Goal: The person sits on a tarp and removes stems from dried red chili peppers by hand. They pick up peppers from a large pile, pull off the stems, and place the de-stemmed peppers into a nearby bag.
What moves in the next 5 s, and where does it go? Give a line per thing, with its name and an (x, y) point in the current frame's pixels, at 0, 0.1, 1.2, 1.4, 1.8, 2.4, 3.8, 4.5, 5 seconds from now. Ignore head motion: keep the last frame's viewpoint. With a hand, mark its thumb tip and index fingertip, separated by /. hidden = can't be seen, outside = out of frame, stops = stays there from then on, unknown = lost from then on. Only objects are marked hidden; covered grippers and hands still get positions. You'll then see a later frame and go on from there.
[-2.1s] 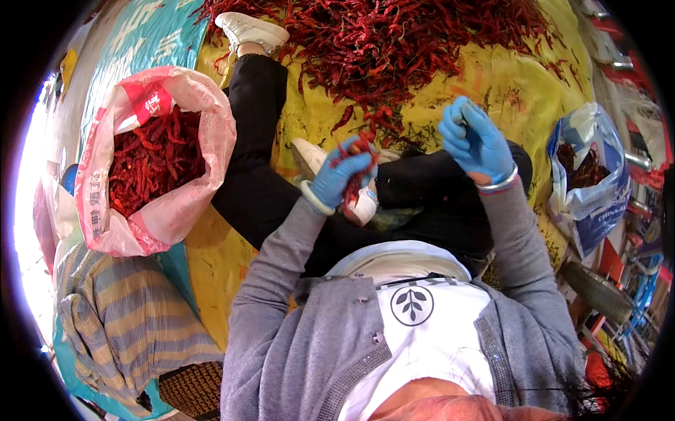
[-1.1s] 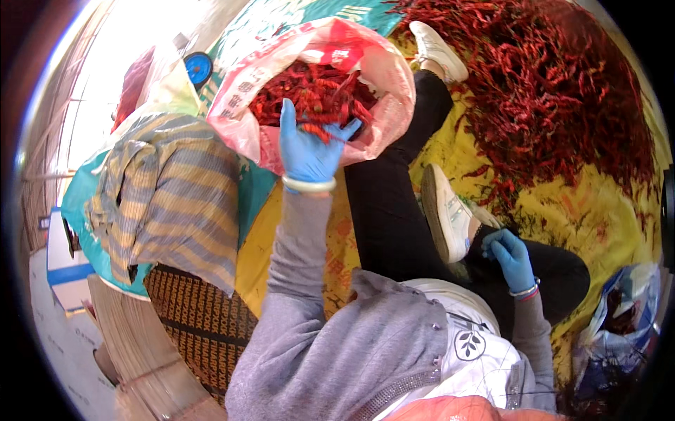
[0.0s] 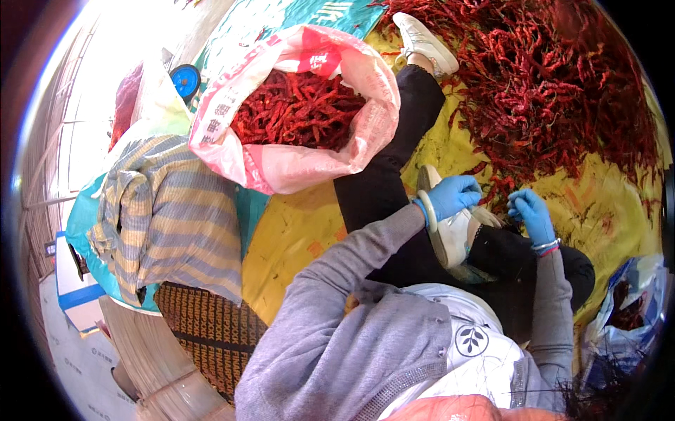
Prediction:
discolored dried chili: hidden hidden (298, 96) (326, 110) (464, 204) (494, 225) hidden hidden hidden
left hand: (480, 195)/(480, 195) (480, 186)/(479, 187) (311, 101)/(307, 99) (345, 118)/(342, 117) (468, 216)/(474, 202) (509, 235)/(509, 234) (505, 186)/(511, 181) (503, 246)/(504, 246) (484, 175)/(478, 167)
right hand: (520, 200)/(515, 202) (526, 190)/(520, 190) (507, 200)/(502, 201) (501, 208)/(494, 208) (493, 216)/(486, 221) (519, 233)/(513, 244) (582, 243)/(575, 236) (507, 229)/(503, 225) (501, 197)/(505, 202)

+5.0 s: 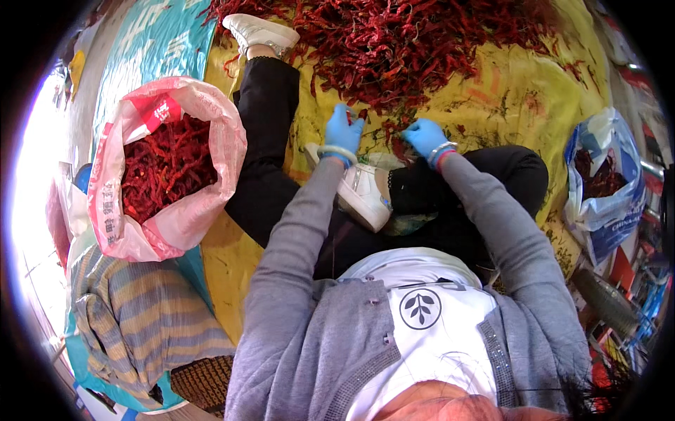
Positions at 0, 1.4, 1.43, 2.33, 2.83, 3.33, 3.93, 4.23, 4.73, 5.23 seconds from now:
small bunch of dried red chilies: (351, 116) (405, 184) (407, 184) (434, 221) (398, 171) (370, 137) (368, 153) (370, 158) (401, 176) (399, 195)
thin dried red chili: hidden hidden hidden hidden hidden hidden (399, 135) (427, 138) hidden hidden
left hand: (368, 124)/(359, 119) (418, 167)/(419, 162) (418, 169)/(420, 164) (452, 222)/(457, 217) (403, 139)/(395, 133) (378, 126)/(376, 125) (374, 142)/(376, 138) (379, 147)/(381, 139) (414, 162)/(417, 153) (417, 183)/(419, 184)
right hand: (400, 134)/(407, 136) (429, 153)/(431, 165) (430, 153)/(431, 165) (475, 204)/(476, 219) (508, 223)/(513, 222) (417, 124)/(421, 115) (416, 147)/(413, 136) (423, 142)/(417, 137) (421, 156)/(418, 150) (418, 170)/(424, 174)

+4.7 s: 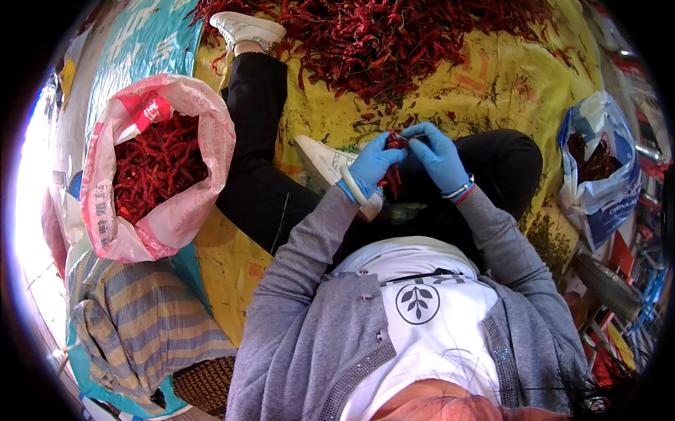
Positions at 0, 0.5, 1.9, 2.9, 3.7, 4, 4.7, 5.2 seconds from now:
small bunch of dried red chilies: (392, 163) (391, 183) (400, 126) (383, 119) (312, 137) (128, 184) hidden hidden
left hand: (405, 148)/(407, 139) (409, 169)/(411, 170) (395, 130)/(394, 119) (390, 121)/(384, 118) (329, 125)/(327, 113) (138, 173)/(128, 156) (356, 115)/(354, 113) (367, 97)/(361, 86)
right hand: (412, 141)/(409, 135) (410, 156)/(416, 160) (451, 115)/(449, 110) (413, 111)/(413, 106) (465, 115)/(462, 114) (573, 123)/(572, 114) (379, 117)/(367, 107) (440, 111)/(438, 111)

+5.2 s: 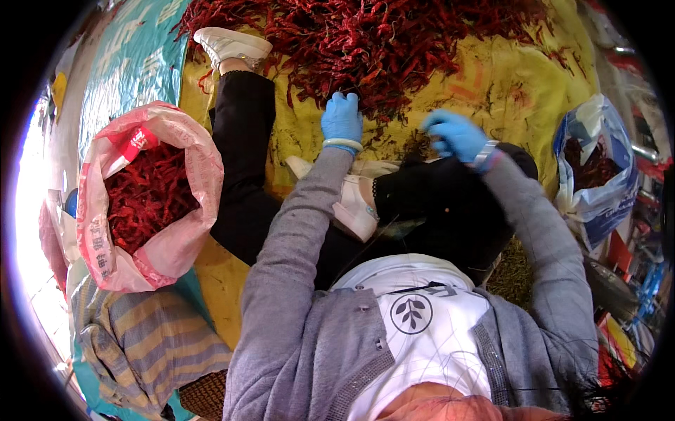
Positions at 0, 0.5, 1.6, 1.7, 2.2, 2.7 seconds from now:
clump of chili scraps and stems: hidden hidden (382, 101) (384, 108) (393, 138) (393, 138)
left hand: (358, 112)/(352, 101) (368, 133)/(362, 124) (378, 106)/(374, 97) (379, 111)/(380, 96) (334, 138)/(337, 130) (375, 111)/(368, 109)
right hand: (434, 127)/(432, 127) (511, 116)/(507, 106) (380, 103)/(393, 83) (387, 103)/(395, 83) (437, 99)/(429, 92) (402, 93)/(407, 90)

